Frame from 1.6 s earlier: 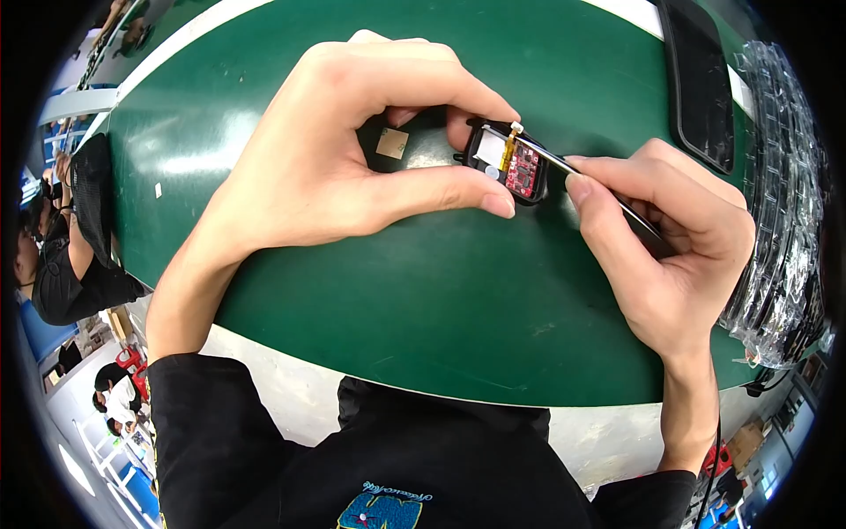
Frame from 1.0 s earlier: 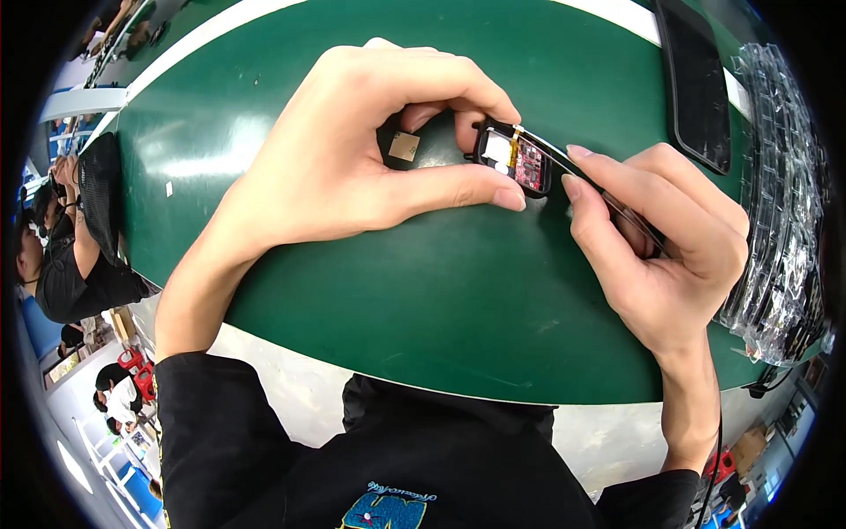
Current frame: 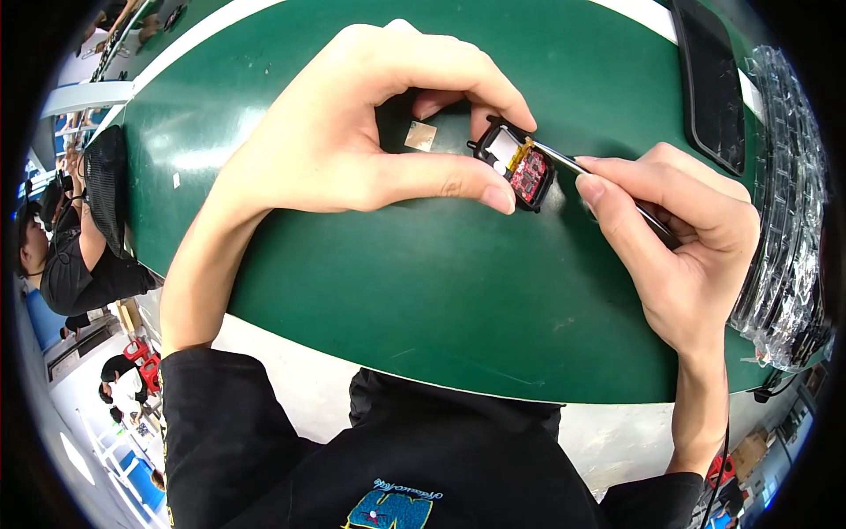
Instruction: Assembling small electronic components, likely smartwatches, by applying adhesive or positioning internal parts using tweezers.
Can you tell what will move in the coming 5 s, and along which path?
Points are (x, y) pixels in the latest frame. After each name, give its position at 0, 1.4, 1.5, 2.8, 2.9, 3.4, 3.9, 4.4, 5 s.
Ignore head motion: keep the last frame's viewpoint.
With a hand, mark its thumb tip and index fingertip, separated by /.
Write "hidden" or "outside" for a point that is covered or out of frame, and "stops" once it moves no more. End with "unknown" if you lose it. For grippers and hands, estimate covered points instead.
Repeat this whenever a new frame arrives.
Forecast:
metal tweezers: (595, 181) (624, 142) (627, 140) (561, 139) (561, 135) (587, 153) (596, 147) (621, 101) (611, 115)
open black smartwatch case: hidden hidden hidden hidden hidden outside outside (511, 146) (511, 143)
right hand: (597, 187)/(587, 164) (624, 153)/(618, 138) (626, 151)/(620, 135) (564, 150)/(554, 132) (564, 145)/(555, 130) (585, 157)/(578, 136) (586, 145)/(583, 124) (630, 121)/(621, 108) (622, 140)/(617, 119)

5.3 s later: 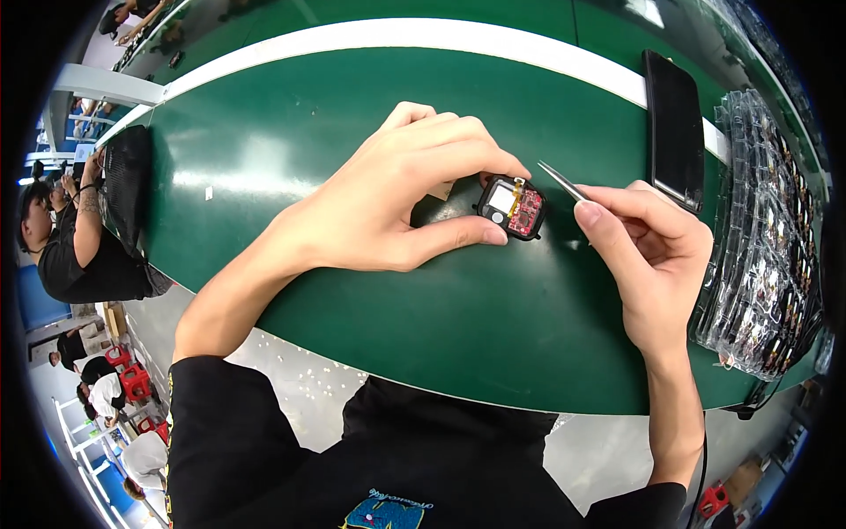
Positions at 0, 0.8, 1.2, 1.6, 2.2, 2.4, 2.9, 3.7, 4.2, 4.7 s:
metal tweezers: (574, 190) (564, 225) (561, 226) (569, 226) (561, 225) (559, 229) (558, 234) (584, 202) (558, 191) (546, 193)
open black smartwatch case: (513, 208) (508, 215) (507, 214) (509, 209) (500, 213) (497, 217) (495, 220) (478, 184) (749, 120) (783, 180)
left hand: (484, 237)/(520, 178) (471, 257)/(506, 187) (472, 256)/(504, 184) (477, 244)/(505, 179) (464, 250)/(497, 184) (460, 251)/(495, 186) (463, 252)/(494, 198) (460, 227)/(483, 152) (718, 142)/(727, 90) (774, 183)/(792, 172)
right hand: (581, 211)/(576, 193) (572, 233)/(565, 220) (570, 232)/(563, 219) (571, 232)/(567, 205) (567, 233)/(558, 212) (565, 238)/(556, 217) (560, 241)/(553, 220) (579, 200)/(577, 191) (558, 196)/(551, 180) (552, 200)/(544, 188)

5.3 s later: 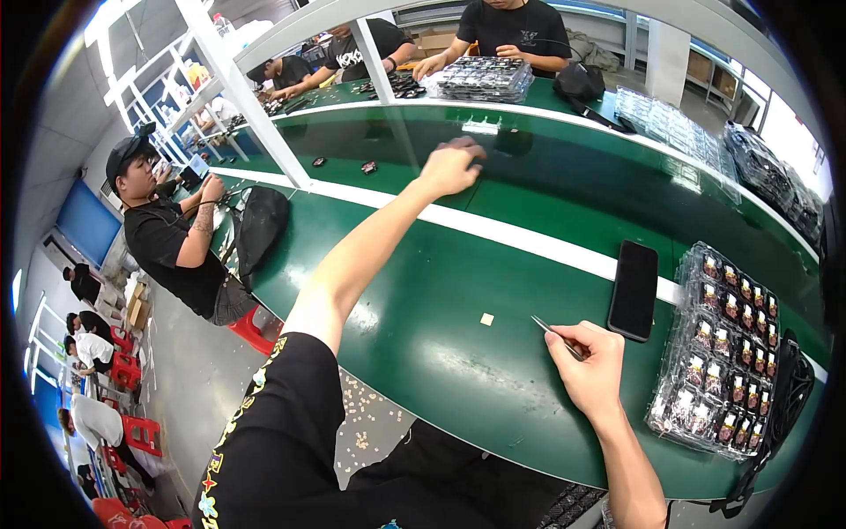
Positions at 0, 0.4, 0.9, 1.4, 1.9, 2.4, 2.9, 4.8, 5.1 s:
metal tweezers: (558, 337) (559, 334) (566, 312) (555, 324) (552, 341) (550, 338) (548, 338) (544, 346) (544, 347)
open black smartwatch case: (369, 167) (361, 165) (521, 318) (522, 322) (519, 326) (519, 326) (519, 327) (509, 332) (510, 332)
left hand: (476, 167)/(477, 158) (372, 167)/(357, 161) (506, 326)/(533, 294) (502, 344)/(528, 310) (498, 346)/(524, 315) (496, 344)/(523, 314) (496, 343)/(522, 314) (483, 349)/(514, 320) (488, 348)/(515, 324)
right hand: (551, 336)/(553, 327) (554, 334)/(557, 327) (570, 322)/(569, 316) (559, 335)/(559, 326) (554, 343)/(552, 336) (553, 343)/(551, 335) (551, 342)/(549, 334) (544, 350)/(541, 339) (543, 351)/(541, 339)

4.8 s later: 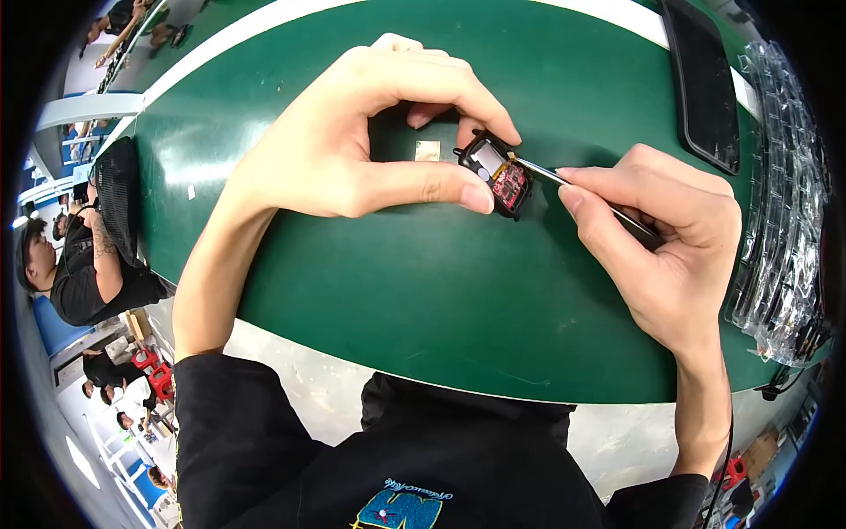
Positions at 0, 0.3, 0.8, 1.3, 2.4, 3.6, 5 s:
metal tweezers: (576, 190) (576, 191) (575, 191) (577, 194) (603, 150) (546, 152) (607, 20)
open black smartwatch case: (496, 173) (497, 174) (496, 176) (496, 177) (491, 164) (818, 204) hidden
left hand: (451, 217)/(498, 141) (459, 214)/(502, 150) (455, 215)/(497, 149) (455, 214)/(499, 149) (466, 205)/(511, 136) unknown
right hand: (577, 198)/(568, 176) (575, 199)/(568, 176) (575, 198)/(565, 176) (577, 200)/(568, 178) (600, 157)/(596, 145) (549, 162)/(539, 143) (638, 116)/(632, 110)

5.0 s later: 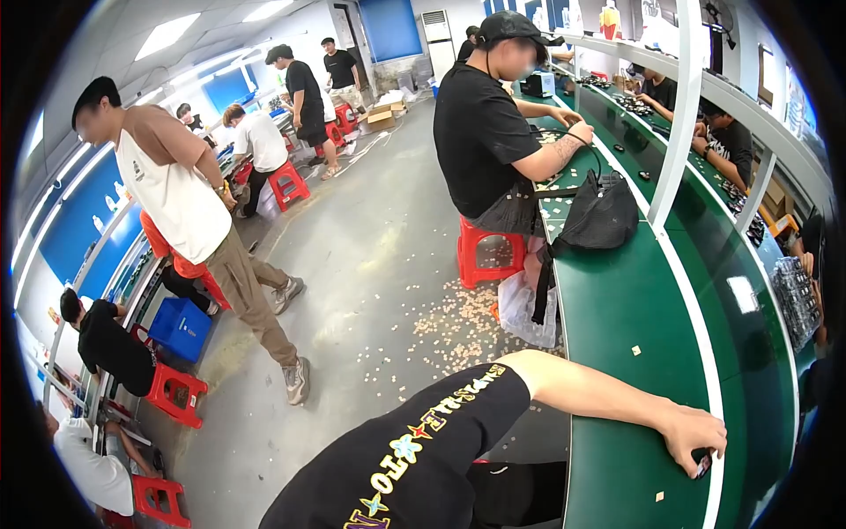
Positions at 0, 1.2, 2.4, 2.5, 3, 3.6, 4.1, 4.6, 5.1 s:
metal tweezers: (701, 526) outside outside outside outside outside outside outside outside
open black smartwatch case: (702, 464) (651, 524) (654, 523) (654, 522) (652, 520) (651, 521) (650, 518) (646, 513) outside
left hand: (688, 481)/(714, 462) (628, 524)/(654, 520) (631, 523)/(657, 516) (632, 521)/(657, 515) (629, 518)/(655, 517) (628, 522)/(652, 520) (627, 516)/(652, 514) (627, 506)/(654, 507) outside

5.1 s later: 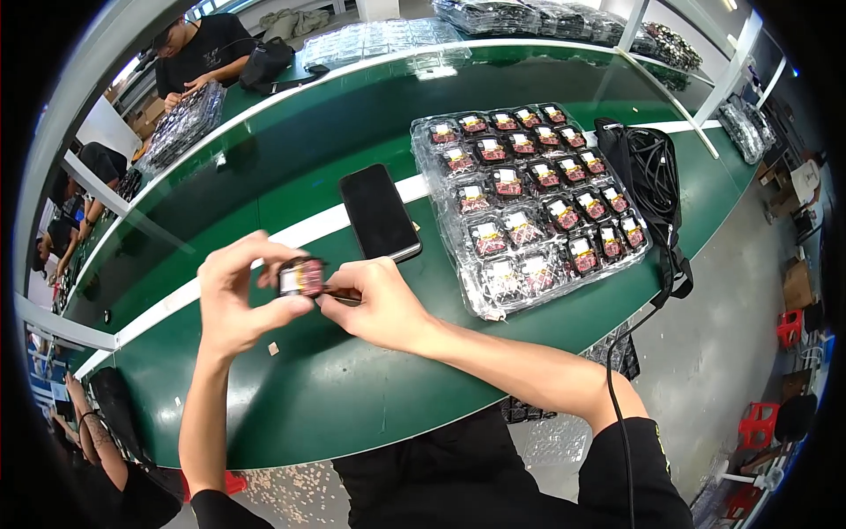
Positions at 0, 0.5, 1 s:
open black smartwatch case: (301, 278) (524, 218) (526, 228)
left hand: (306, 307)/(297, 259) (517, 236)/(536, 197) (362, 210)/(379, 204)

